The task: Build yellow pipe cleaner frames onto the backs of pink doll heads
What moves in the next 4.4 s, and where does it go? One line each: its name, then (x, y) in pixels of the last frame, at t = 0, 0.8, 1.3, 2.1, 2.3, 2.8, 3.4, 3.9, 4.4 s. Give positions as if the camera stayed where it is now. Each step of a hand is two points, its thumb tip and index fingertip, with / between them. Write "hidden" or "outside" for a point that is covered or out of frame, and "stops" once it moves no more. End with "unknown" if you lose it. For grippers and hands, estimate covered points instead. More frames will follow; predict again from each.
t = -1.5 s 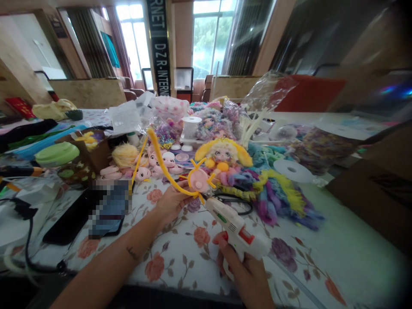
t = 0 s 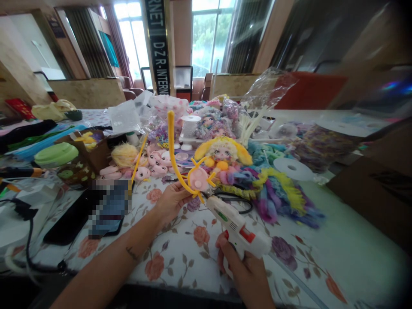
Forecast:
pink doll head with yellow pipe cleaner frame: (198, 179) (198, 180) (199, 180) (200, 182) (201, 182) (203, 183) (202, 182) (192, 173) (182, 167)
white hot glue gun: (239, 228) (243, 229) (246, 230) (250, 230) (250, 230) (251, 230) (249, 229) (244, 230) (382, 248)
left hand: (196, 189)/(196, 180) (195, 189)/(196, 183) (197, 190)/(196, 184) (199, 192)/(198, 184) (198, 192)/(198, 184) (198, 192)/(199, 185) (197, 190)/(197, 186) (189, 182)/(188, 178) (179, 179)/(177, 174)
right hand: (220, 237)/(220, 253) (224, 236)/(221, 254) (226, 235)/(224, 255) (226, 233)/(224, 251) (227, 231)/(224, 250) (227, 233)/(223, 254) (227, 232)/(226, 260) (223, 236)/(225, 259) (331, 239)/(320, 248)

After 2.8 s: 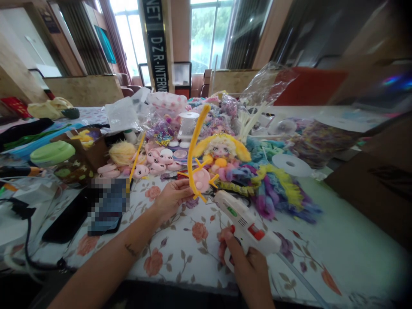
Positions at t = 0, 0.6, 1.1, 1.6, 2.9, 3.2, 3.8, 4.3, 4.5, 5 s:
pink doll head with yellow pipe cleaner frame: (201, 180) (200, 179) (190, 170) (180, 164) (192, 173) (196, 175) (197, 178) stops
white hot glue gun: (248, 226) (247, 225) (241, 226) (375, 240) (358, 205) stops
left hand: (196, 189)/(197, 182) (195, 188)/(195, 183) (187, 179)/(186, 175) (177, 176)/(175, 172) (192, 181)/(189, 171) (195, 184)/(192, 173) (195, 185)/(193, 176) (194, 183)/(192, 173) stops
right hand: (225, 229)/(221, 250) (225, 228)/(224, 255) (221, 232)/(223, 255) (327, 233)/(317, 243) (199, 187)/(200, 185) (203, 189)/(204, 191) (205, 189)/(206, 192) (207, 188)/(208, 191) (206, 189)/(206, 194) (205, 191)/(205, 195)

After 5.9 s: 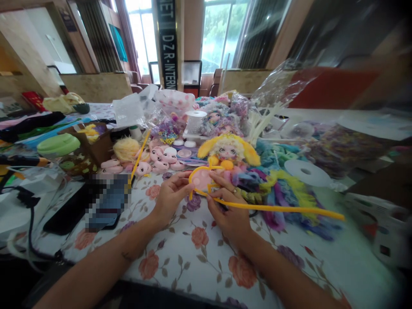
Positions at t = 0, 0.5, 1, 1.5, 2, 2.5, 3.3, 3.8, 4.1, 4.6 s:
left hand: (195, 185)/(193, 172) (196, 187)/(194, 172) (197, 188)/(194, 171) (196, 188)/(194, 171) (197, 188)/(193, 170) (197, 190)/(194, 171) (199, 192)/(195, 173) stops
right hand: (210, 196)/(210, 200) (210, 194)/(211, 198) (211, 193)/(213, 197) (211, 192)/(213, 198) (209, 193)/(210, 197) (212, 190)/(212, 191) (213, 188)/(214, 190) (210, 190)/(214, 182) stops

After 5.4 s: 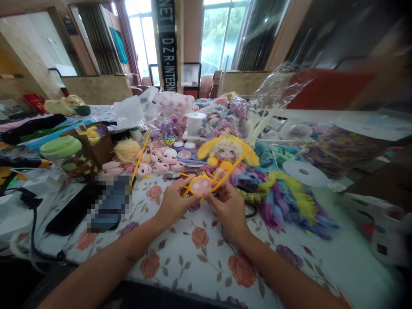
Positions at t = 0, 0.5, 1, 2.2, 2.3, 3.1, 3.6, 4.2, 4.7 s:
left hand: (198, 195)/(196, 175) (201, 193)/(198, 173) (200, 196)/(198, 177) (195, 186)/(192, 171) (192, 186)/(194, 179) (198, 197)/(207, 201) (196, 197)/(207, 198) (195, 191)/(200, 189) (198, 185)/(200, 182)
right hand: (205, 191)/(210, 185) (206, 189)/(211, 182) (207, 190)/(211, 178) (212, 185)/(210, 175) (211, 185)/(210, 175) (207, 195)/(206, 190) (209, 191)/(207, 183) (208, 191)/(208, 179) (211, 186)/(211, 175)

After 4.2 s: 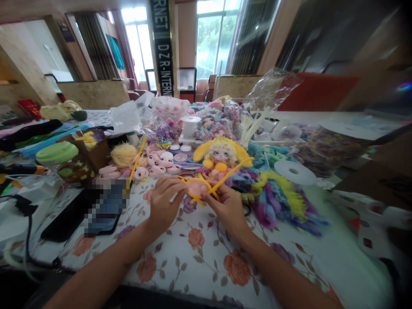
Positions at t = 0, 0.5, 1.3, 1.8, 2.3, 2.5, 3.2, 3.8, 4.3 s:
pink doll head with yellow pipe cleaner frame: (198, 188) (200, 185) (200, 191) (197, 187) (187, 181) (198, 197) (199, 203) (202, 200) (202, 199)
left hand: (190, 192)/(194, 190) (192, 187)/(195, 183) (195, 194)/(196, 196) (192, 186)/(193, 181) (180, 178)/(181, 179) (193, 189)/(197, 189) (197, 195)/(200, 196) stops
right hand: (202, 191)/(203, 180) (205, 187)/(205, 176) (208, 185)/(205, 180) (206, 185)/(205, 177) (215, 180)/(212, 172) (208, 186)/(204, 182) (204, 193)/(200, 196) (209, 189)/(203, 188) (208, 189)/(202, 188)

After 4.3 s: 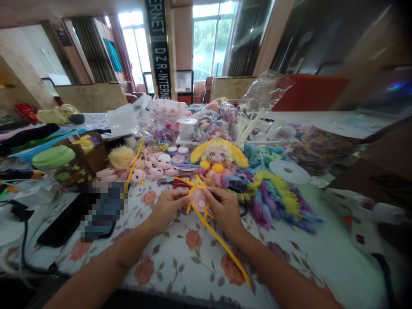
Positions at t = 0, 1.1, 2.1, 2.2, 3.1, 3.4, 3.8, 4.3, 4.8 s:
pink doll head with yellow pipe cleaner frame: (199, 200) (198, 203) (201, 204) (202, 205) (202, 203) (202, 202) (179, 174) (189, 179) (192, 183)
left hand: (194, 196)/(198, 195) (192, 194)/(195, 192) (196, 201)/(200, 196) (196, 199)/(200, 195) (197, 201)/(203, 197) (196, 199)/(202, 195) (175, 178)/(173, 176) (185, 187)/(187, 178) (189, 189)/(191, 181)
right hand: (204, 190)/(199, 188) (202, 194)/(196, 192) (204, 192)/(203, 199) (205, 192)/(203, 197) (206, 189)/(202, 193) (204, 190)/(200, 190) (207, 190)/(205, 191) (200, 190)/(199, 191) (199, 201)/(191, 198)

